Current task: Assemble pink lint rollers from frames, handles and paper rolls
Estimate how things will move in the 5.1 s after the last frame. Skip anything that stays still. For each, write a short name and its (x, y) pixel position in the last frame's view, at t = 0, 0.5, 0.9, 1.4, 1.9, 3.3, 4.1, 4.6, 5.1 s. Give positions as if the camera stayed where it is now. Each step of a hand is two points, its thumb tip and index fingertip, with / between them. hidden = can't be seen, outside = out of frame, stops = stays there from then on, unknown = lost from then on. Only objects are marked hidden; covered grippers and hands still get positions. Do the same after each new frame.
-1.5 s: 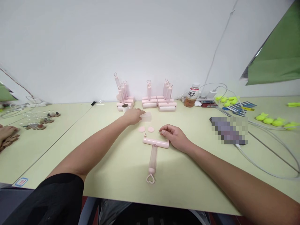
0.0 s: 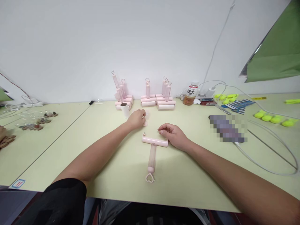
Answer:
pink lint roller frame: (155, 141) (155, 141) (155, 141) (155, 141) (152, 142) (150, 146) (138, 117) (142, 119) (142, 119)
pink handle with heart loop: (151, 163) (151, 163) (151, 163) (151, 163) (154, 164) (162, 141) (158, 138) (158, 139) (156, 139)
left hand: (143, 118)/(144, 116) (143, 116)/(143, 111) (144, 115)/(143, 109) (128, 106)/(126, 103) (150, 141)/(149, 145) (155, 146)/(152, 144) (136, 118)/(135, 121) (140, 119)/(139, 119) (143, 120)/(145, 115)
right hand: (160, 131)/(159, 131) (160, 132)/(159, 131) (160, 131)/(159, 131) (160, 132)/(159, 131) (161, 130)/(160, 127) (158, 145)/(150, 140) (156, 141)/(152, 138) stops

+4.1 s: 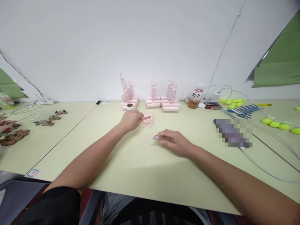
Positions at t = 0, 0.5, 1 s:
left hand: (142, 119)/(141, 122) (145, 120)/(144, 120) (147, 121)/(149, 117)

